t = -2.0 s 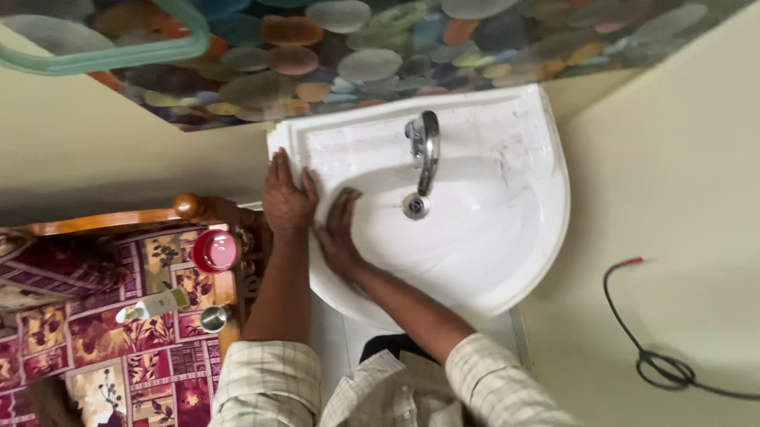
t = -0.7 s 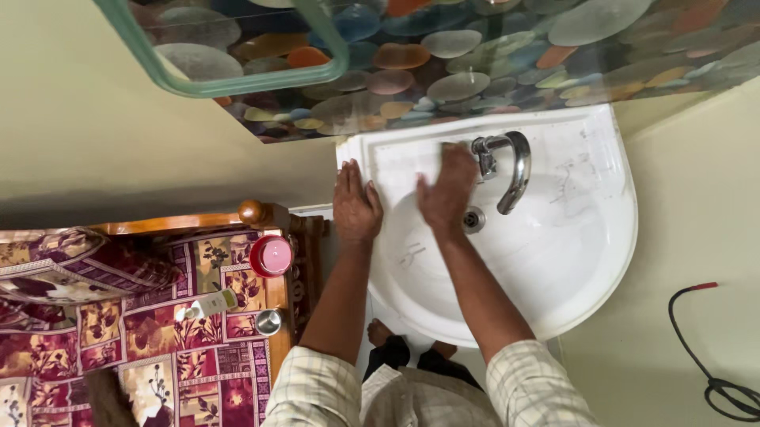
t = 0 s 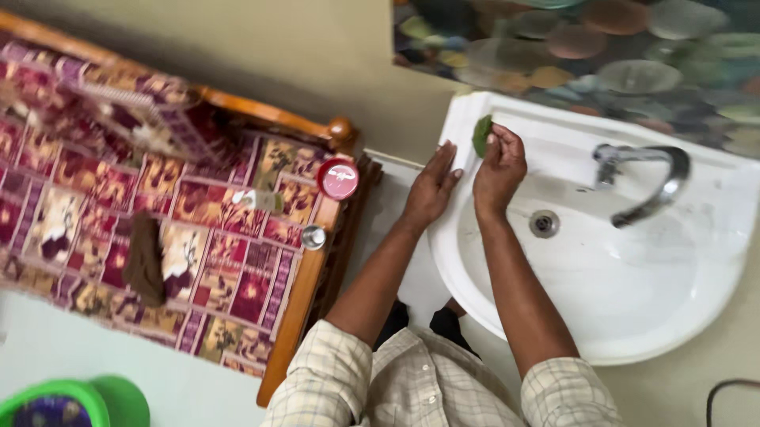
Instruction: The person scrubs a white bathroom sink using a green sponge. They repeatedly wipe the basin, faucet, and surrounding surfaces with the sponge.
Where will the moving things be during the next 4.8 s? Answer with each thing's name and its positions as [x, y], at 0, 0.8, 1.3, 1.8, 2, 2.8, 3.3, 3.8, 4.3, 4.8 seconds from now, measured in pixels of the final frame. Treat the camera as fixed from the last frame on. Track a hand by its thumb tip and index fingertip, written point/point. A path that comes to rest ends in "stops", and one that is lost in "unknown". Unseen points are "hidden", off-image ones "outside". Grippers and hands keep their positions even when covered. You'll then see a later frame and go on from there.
green sponge: [482, 135] [380, 160] [339, 170] [488, 162] [503, 141] [557, 125] [531, 133] [506, 141] [570, 150] [571, 192]
left hand: [457, 174]/[451, 151] [314, 187]/[314, 179] [310, 175]/[316, 169] [429, 142]/[436, 132] [487, 154]/[474, 121] [484, 150]/[472, 114] [483, 143]/[460, 116] [478, 131]/[470, 118] [479, 135]/[470, 116] [477, 143]/[478, 121]
right hand: [493, 136]/[493, 128] [341, 172]/[335, 166] [344, 167]/[340, 161] [488, 170]/[497, 151] [502, 159]/[509, 134] [543, 128]/[550, 123] [485, 165]/[498, 136] [483, 176]/[508, 139] [537, 187]/[564, 142] [553, 213]/[569, 186]

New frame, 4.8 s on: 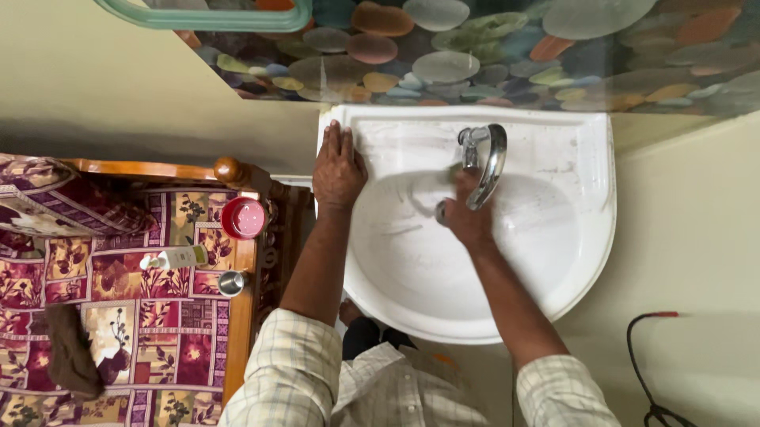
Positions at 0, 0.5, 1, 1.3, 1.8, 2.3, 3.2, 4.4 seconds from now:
green sponge: [460, 176] [536, 145] [398, 204] [452, 258] [370, 211] [534, 205] [574, 150] hidden
left hand: [352, 154]/[346, 133] [381, 166]/[368, 141] [377, 159]/[375, 139] [376, 157]/[377, 137] [375, 156]/[373, 138] [374, 151]/[374, 135] [367, 154]/[374, 132] [373, 150]/[376, 136]
right hand: [450, 199]/[457, 171] [488, 190]/[521, 143] [389, 240]/[399, 201] [454, 258]/[441, 252] [358, 225]/[378, 199] [501, 256]/[519, 207] [525, 141]/[562, 147] [592, 151]/[622, 150]

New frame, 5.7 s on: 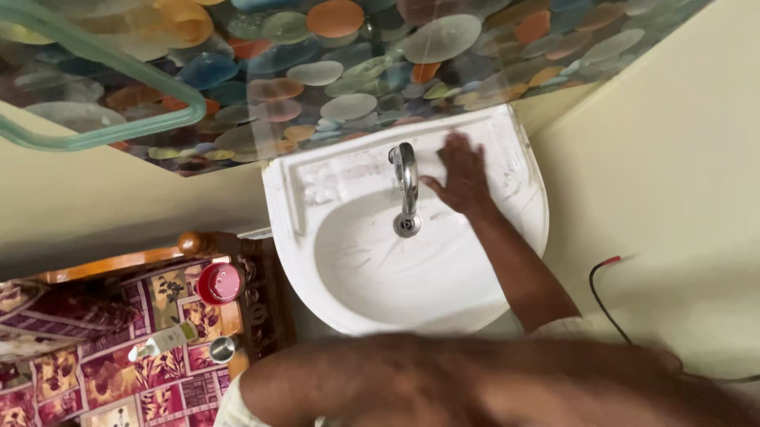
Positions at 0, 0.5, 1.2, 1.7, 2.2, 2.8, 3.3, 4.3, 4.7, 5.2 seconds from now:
green sponge: [449, 152] [462, 155] [482, 139] [487, 154] [478, 142] [430, 108] [466, 159] [368, 235] hidden hidden
chrome faucet spout: [408, 178] [408, 178] [391, 183] [398, 173] [397, 168] [406, 180] stops
left hand: [429, 373]/[517, 302] [513, 312]/[539, 275] [450, 227]/[442, 229] [405, 179]/[392, 150] [409, 175]/[391, 145] [397, 213]/[361, 172] [336, 226]/[317, 185] [358, 219]/[355, 170] stops
right hand: [424, 180]/[445, 144] [435, 177]/[468, 136] [444, 150]/[480, 120] [477, 161]/[493, 139] [475, 149]/[474, 140] [419, 114]/[431, 96] [433, 184]/[479, 145] [384, 277]/[364, 238] [459, 256]/[436, 218] [325, 283]/[334, 241]

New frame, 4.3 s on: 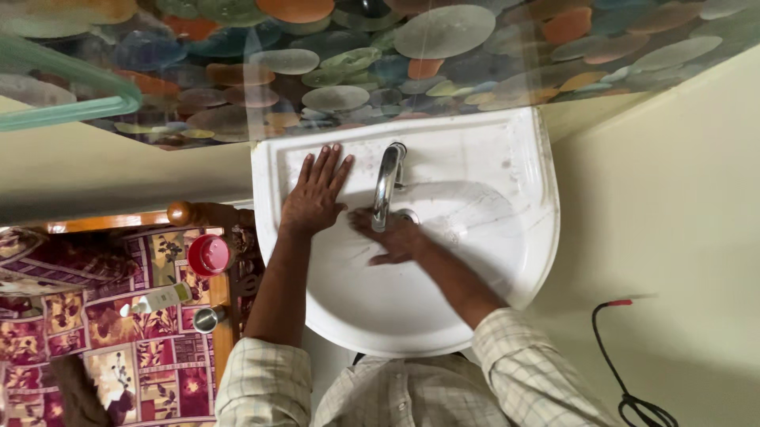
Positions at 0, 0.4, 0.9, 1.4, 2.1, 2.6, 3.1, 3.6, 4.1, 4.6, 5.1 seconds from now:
green sponge: [360, 221] hidden hidden hidden [521, 171] [525, 193] [529, 213] [527, 215] [524, 217] [522, 219] [513, 177]
left hand: [348, 205]/[348, 155] [347, 205]/[349, 155] [346, 202]/[349, 151] [348, 197]/[350, 147] [352, 190]/[348, 146] stops
right hand: [371, 265]/[356, 223] [450, 252]/[431, 211] [311, 264]/[325, 223] [350, 300]/[363, 266] [488, 206]/[493, 167] [502, 125]/[545, 108] [506, 213]/[548, 188] [490, 121]/[533, 99] [492, 155]/[536, 133] [506, 211]/[544, 182] [477, 106]/[525, 99]

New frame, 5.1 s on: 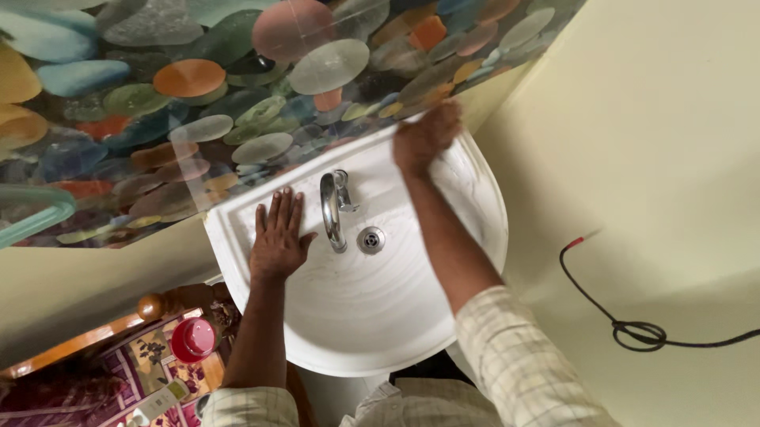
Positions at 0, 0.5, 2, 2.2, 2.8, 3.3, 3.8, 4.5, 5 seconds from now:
green sponge: [454, 175] [430, 138] hidden [443, 120] [433, 131] [419, 139] [327, 167] [400, 145] [414, 156]
left hand: [317, 232]/[298, 195] [319, 233]/[300, 196] [319, 232]/[302, 194] [321, 233]/[305, 196] [319, 234]/[303, 196] [321, 238]/[303, 200] [319, 240]/[301, 200] [317, 239]/[299, 198] [315, 251]/[291, 210]
right hand: [405, 122]/[444, 104] [397, 147]/[442, 112] [454, 160]/[478, 157] [425, 126]/[458, 115] [423, 143]/[423, 138] [411, 165]/[421, 142] [339, 176]/[328, 166] [403, 148]/[396, 140] [383, 203]/[418, 154]

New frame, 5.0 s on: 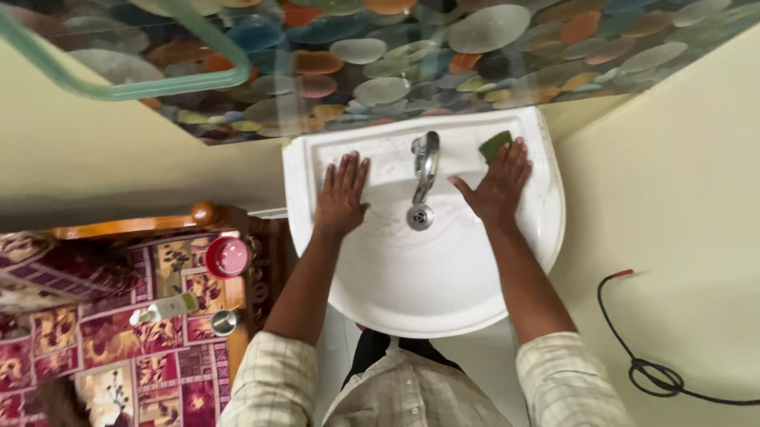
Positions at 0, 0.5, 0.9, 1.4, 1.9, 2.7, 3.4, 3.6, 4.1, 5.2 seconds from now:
green sponge: [495, 146] [328, 180] [297, 195] [347, 146] [437, 127] [341, 171] [504, 122] [457, 173] [368, 269] [339, 170]
left hand: [370, 205]/[365, 158] [322, 199]/[296, 175] [287, 192]/[272, 178] [325, 184]/[297, 158] [320, 179]/[293, 153] [316, 156]/[302, 137] [353, 176]/[336, 151] [359, 178]/[340, 150] [358, 177]/[337, 150] [319, 173]/[301, 152]
right hand: [448, 182]/[500, 145] [333, 202]/[340, 166] [300, 202]/[286, 179] [354, 159]/[352, 133] [401, 114]/[433, 120] [341, 197]/[346, 168] [473, 159]/[493, 132] [448, 178]/[470, 159] [381, 294]/[371, 261] [348, 178]/[348, 157]

